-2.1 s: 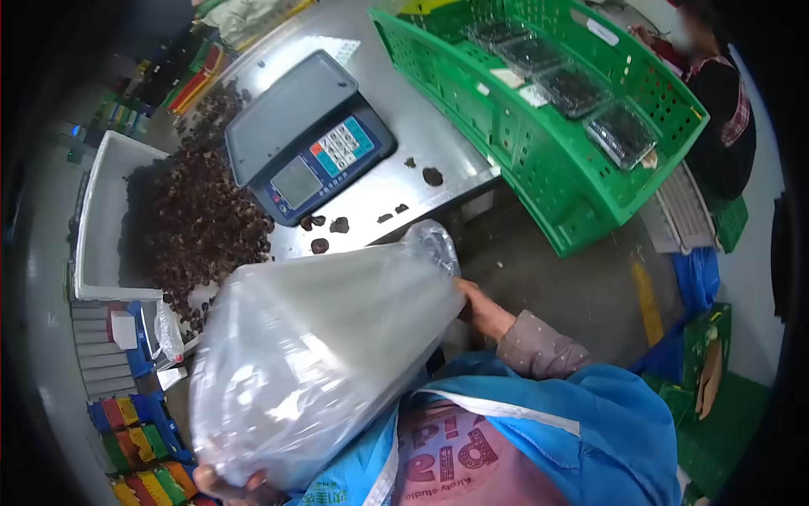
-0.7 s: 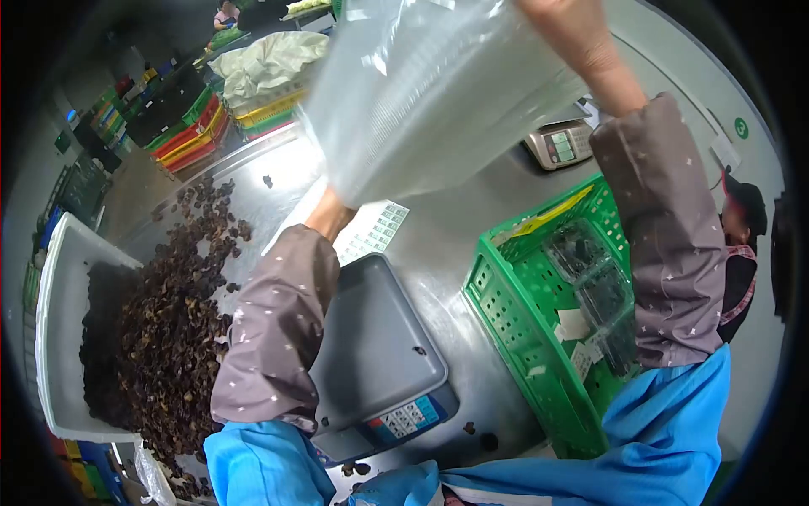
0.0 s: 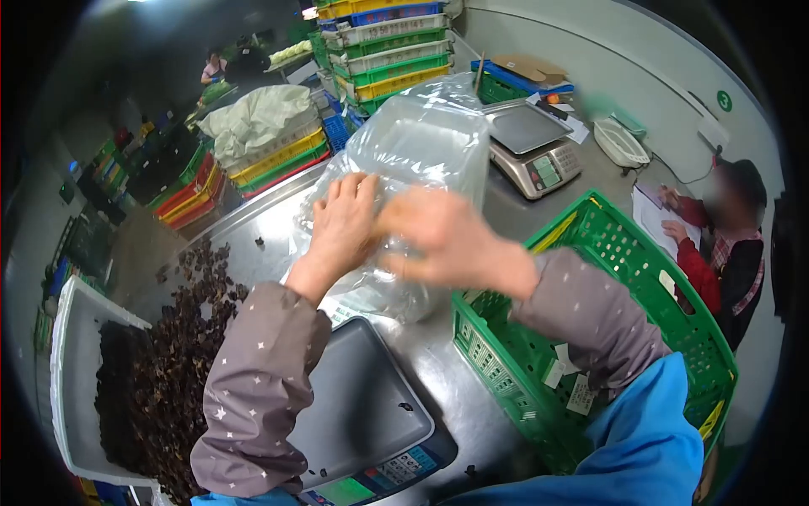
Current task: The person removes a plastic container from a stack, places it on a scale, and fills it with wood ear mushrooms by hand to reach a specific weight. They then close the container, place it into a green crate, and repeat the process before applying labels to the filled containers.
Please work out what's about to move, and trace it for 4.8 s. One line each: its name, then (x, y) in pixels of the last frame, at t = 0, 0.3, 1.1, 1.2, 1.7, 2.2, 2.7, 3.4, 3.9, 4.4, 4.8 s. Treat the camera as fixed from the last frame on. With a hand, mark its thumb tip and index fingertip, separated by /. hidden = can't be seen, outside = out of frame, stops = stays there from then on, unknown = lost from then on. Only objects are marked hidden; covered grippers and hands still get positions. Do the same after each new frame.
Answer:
clear plastic bag: (398, 190) (411, 190) (455, 182) (452, 178) (446, 185) (458, 189) (444, 193) (416, 177) (407, 194) (426, 274) (415, 270)
stack of clear plastic containers: (404, 196) (412, 210) (430, 198) (430, 198) (430, 198) (430, 198) (430, 198) (430, 198) (416, 199) (438, 205) (432, 202)
left hand: (386, 221)/(376, 181) (435, 220)/(408, 158) (431, 158)/(439, 136) (437, 162)/(439, 142) (421, 140)/(414, 141) (446, 154)/(441, 151) (360, 150)/(349, 152) (300, 158)/(318, 135) (335, 163)/(339, 147) (356, 171)/(357, 165) (370, 165)/(370, 157)
right hand: (388, 257)/(385, 228) (410, 152)/(401, 121) (433, 156)/(433, 147) (434, 153)/(437, 139) (433, 160)/(435, 148) (470, 166)/(477, 165) (550, 204)/(564, 203) (475, 84)/(467, 91) (461, 127)/(456, 126) (485, 201)/(478, 185) (484, 111)/(475, 110)

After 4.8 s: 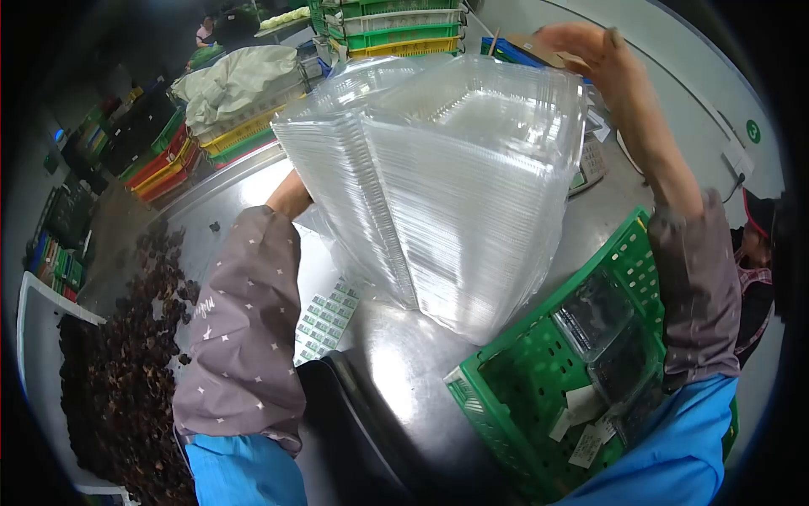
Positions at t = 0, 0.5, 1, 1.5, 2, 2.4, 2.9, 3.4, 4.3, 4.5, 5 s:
clear plastic bag: (404, 293) (410, 283) (414, 276) stops
stack of clear plastic containers: (436, 196) (413, 195) (408, 195) (378, 213) stops
clear clamshell container: hidden hidden hidden hidden hidden hidden hidden (231, 438) (269, 485) stops
left hand: (350, 136)/(352, 125) (335, 130)/(338, 126) (257, 210)/(255, 209) outside/(162, 505) outside outside outside outside outside outside outside
right hand: (563, 65)/(535, 65) (540, 312)/(579, 290) (343, 116)/(352, 116) (276, 126)/(325, 99) (399, 94)/(405, 83) (423, 83)/(437, 84) (409, 18)/(423, 2) outside outside/(187, 504) outside outside

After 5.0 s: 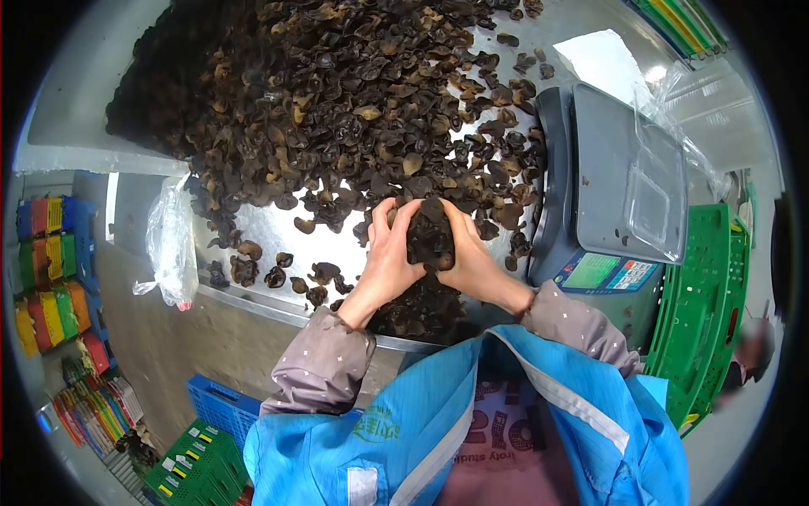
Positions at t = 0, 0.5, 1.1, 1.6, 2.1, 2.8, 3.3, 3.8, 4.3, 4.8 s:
handful of wood ear mushrooms: (430, 234) (579, 224) (687, 222) (663, 217) stops
left hand: (420, 266)/(417, 201) (562, 249)/(597, 194) (669, 231)/(696, 189) (530, 302)/(535, 291) (353, 205)/(354, 191) (654, 146)/(663, 143) (681, 233)/(679, 217) (523, 195)/(524, 158) (577, 270)/(580, 262) (590, 119)/(573, 75)
right hand: (439, 270)/(447, 201) (579, 250)/(611, 195) (682, 242)/(701, 202) (655, 267)/(647, 257) (638, 285)/(632, 276) (668, 233)/(672, 212) (692, 261)/(709, 221) (668, 248)/(670, 234) (627, 321)/(634, 299) (668, 290)/(665, 277)

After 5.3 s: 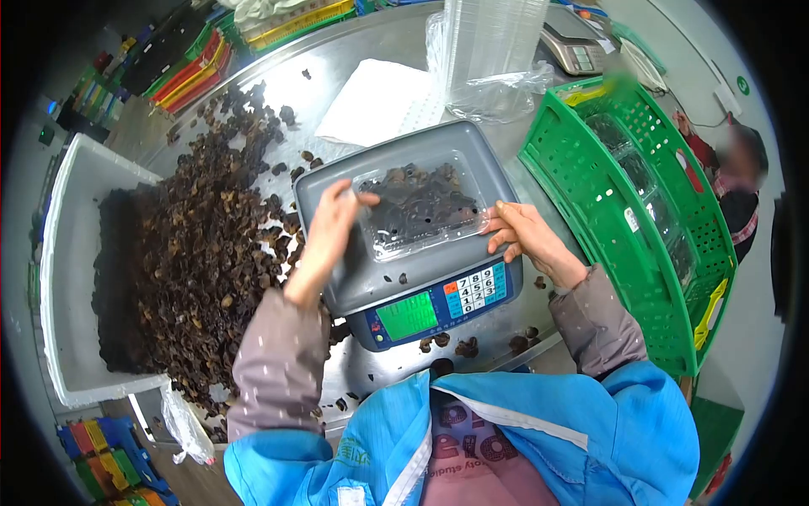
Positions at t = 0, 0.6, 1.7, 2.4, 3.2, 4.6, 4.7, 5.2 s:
clear clamshell container: (423, 205) (459, 160) hidden hidden hidden hidden hidden hidden
handful of wood ear mushrooms: (423, 205) (456, 157) hidden hidden hidden hidden hidden hidden
handful of wood ear mushrooms: hidden hidden hidden hidden hidden (267, 381) (262, 379) (251, 367)
left hand: (357, 199)/(368, 189) (406, 228)/(377, 189) (376, 276)/(370, 263) (412, 370)/(408, 359) (203, 381)/(189, 381) (258, 401)/(234, 378) (251, 402)/(227, 381) (253, 386)/(221, 365)
right hand: (492, 213)/(484, 218) (523, 173)/(525, 172) outside outside (391, 255)/(375, 232) (275, 386)/(258, 382) (265, 369)/(250, 363) (246, 375)/(227, 359)

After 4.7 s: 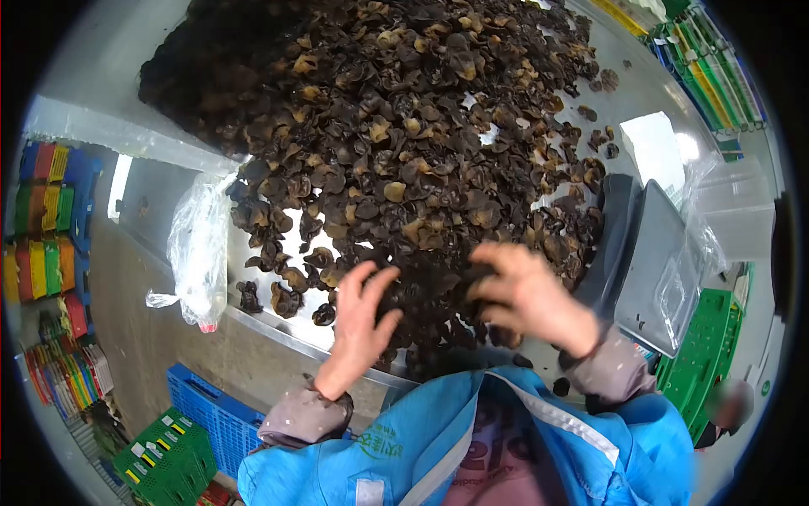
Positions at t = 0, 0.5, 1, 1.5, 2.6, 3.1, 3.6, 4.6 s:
handful of wood ear mushrooms: (432, 293) (414, 264) (446, 322) (460, 309) (689, 306) stops
left hand: (393, 313)/(390, 267) (410, 294)/(391, 235) (386, 343)/(378, 302) (447, 332)/(446, 277) (675, 314)/(699, 289) (694, 314)/(699, 289) (628, 285)/(626, 261) (683, 220)/(685, 211)
right hand: (492, 305)/(477, 283) (429, 280)/(422, 240) (519, 349)/(513, 322) (473, 337)/(488, 277) (683, 326)/(702, 297) (712, 339)/(723, 319) (706, 337)/(724, 312) (698, 334)/(702, 323)

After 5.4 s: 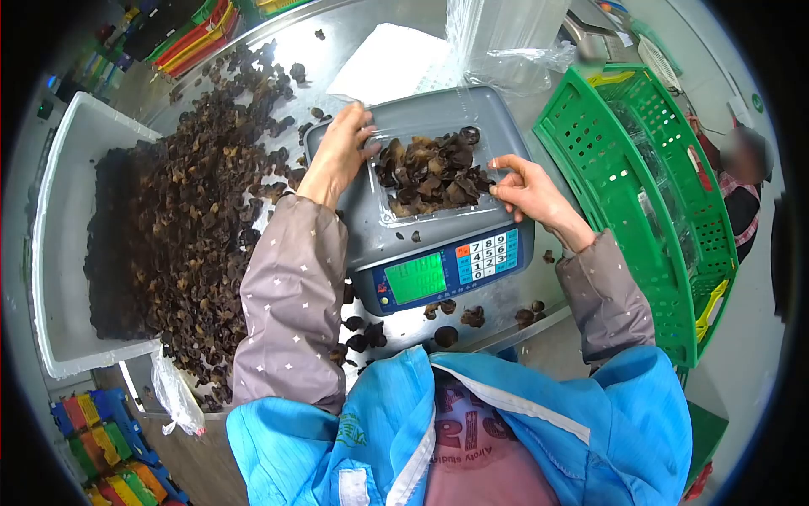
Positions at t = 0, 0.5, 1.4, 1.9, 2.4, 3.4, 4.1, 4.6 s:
clear clamshell container: (432, 167) (437, 165) (611, 128) (628, 185) hidden hidden hidden hidden
clear clamshell container: hidden hidden hidden hidden hidden hidden outside (424, 131)
handful of wood ear mushrooms: (432, 175) (438, 165) (611, 130) (627, 186) hidden hidden hidden hidden
left hand: (359, 104)/(357, 107) (391, 222)/(388, 181) (452, 182)/(442, 165) (415, 189)/(406, 179) (417, 202)/(409, 191) (397, 325)/(392, 309) (373, 327)/(370, 313) (351, 323)/(325, 292)
right hand: (493, 192)/(492, 172) (498, 192)/(499, 187) (640, 138)/(636, 144) (652, 180)/(650, 186) outside outside outside (469, 205)/(468, 193)

